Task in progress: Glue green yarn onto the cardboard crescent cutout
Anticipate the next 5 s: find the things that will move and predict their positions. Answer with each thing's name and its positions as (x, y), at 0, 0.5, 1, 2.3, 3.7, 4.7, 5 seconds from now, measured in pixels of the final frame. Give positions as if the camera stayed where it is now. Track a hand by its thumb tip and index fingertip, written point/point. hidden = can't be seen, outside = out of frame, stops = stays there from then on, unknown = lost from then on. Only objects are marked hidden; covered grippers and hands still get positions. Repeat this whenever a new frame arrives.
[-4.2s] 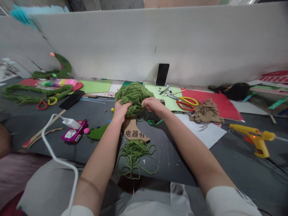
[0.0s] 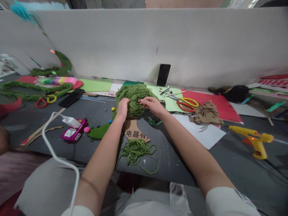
left hand: (129, 100)/(131, 102) (134, 107)/(134, 102) (135, 109)/(132, 103) (129, 100)/(128, 98) (33, 109)/(37, 119) (127, 114)/(127, 121) (130, 118)/(131, 121)
right hand: (140, 101)/(144, 105) (143, 99)/(148, 102) (142, 102)/(146, 106) (144, 105)/(140, 101) (144, 105)/(141, 101) (129, 121)/(127, 122) (129, 130)/(127, 130)

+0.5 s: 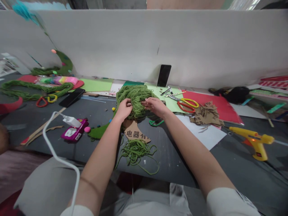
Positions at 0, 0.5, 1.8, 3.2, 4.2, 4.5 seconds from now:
left hand: (134, 107)/(134, 102) (135, 109)/(133, 103) (129, 100)/(128, 98) (34, 108)/(38, 118) (128, 114)/(128, 122) (130, 118)/(132, 122)
right hand: (144, 100)/(148, 103) (142, 102)/(146, 106) (144, 106)/(141, 101) (145, 105)/(141, 101) (129, 122)/(127, 122) (130, 130)/(127, 130)

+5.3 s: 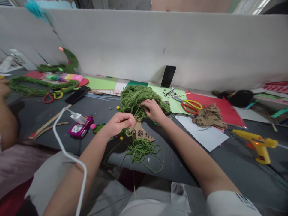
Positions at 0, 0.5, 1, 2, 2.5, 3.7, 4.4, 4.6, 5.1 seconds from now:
left hand: (134, 121)/(131, 127) (118, 130)/(115, 138) (112, 153)/(104, 161) (142, 119)/(139, 120) (140, 112)/(139, 117) (113, 152)/(109, 159) (143, 111)/(141, 112) (143, 112)/(141, 116) (136, 130)/(129, 136)
right hand: (145, 108)/(139, 107) (150, 104)/(144, 102) (150, 105)/(145, 103) (141, 110)/(140, 110) (142, 110)/(141, 109) (146, 107)/(146, 106) (142, 109)/(142, 109) (144, 108)/(142, 108) (145, 107)/(143, 106)

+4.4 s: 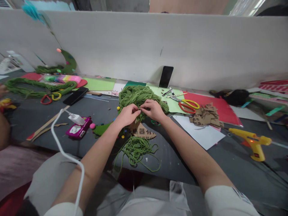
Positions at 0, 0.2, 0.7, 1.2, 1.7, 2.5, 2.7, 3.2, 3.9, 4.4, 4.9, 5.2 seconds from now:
left hand: (141, 111)/(139, 112) (141, 112)/(139, 117) (133, 130)/(127, 136) (114, 157)/(111, 156) (140, 112)/(139, 110) (143, 117)/(139, 119) (127, 127)/(121, 132) (117, 147)/(117, 152) (137, 121)/(135, 123) (138, 116)/(136, 117) (140, 117)/(136, 121) (139, 121)/(133, 126)

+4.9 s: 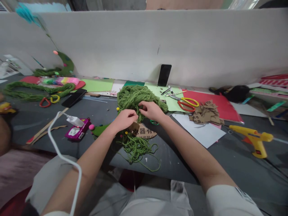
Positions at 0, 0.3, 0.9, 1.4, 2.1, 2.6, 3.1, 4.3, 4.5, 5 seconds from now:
loose tangled strand of green yarn: (137, 148) (138, 148) (137, 147) (137, 148) (137, 147) (140, 146) (137, 145) (137, 142) stops
left hand: (138, 117)/(135, 121) (137, 122)/(131, 126) outside/(103, 207) (135, 120)/(131, 124) (137, 123)/(134, 129) (139, 158)/(131, 162) (139, 113)/(138, 116) (136, 171)/(126, 177) (133, 127)/(129, 130) (141, 113)/(139, 120)

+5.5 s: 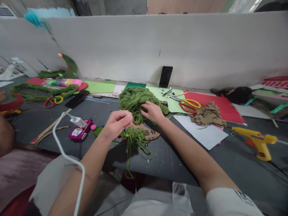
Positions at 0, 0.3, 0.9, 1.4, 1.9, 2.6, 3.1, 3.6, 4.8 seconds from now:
left hand: (133, 118)/(130, 126) (119, 153)/(110, 162) (137, 146)/(130, 153) (141, 135)/(136, 138) (142, 114)/(140, 120) (104, 158)/(101, 167) (126, 161)/(131, 163) (143, 115)/(140, 122) (135, 151)/(129, 153)
right hand: (142, 110)/(141, 107) (143, 110)/(142, 107) (140, 113)/(138, 111) (139, 110)/(138, 110) (140, 111)/(137, 111) (141, 110)/(140, 108) (138, 112)/(136, 112) (139, 112)/(135, 112) (140, 109)/(139, 110)

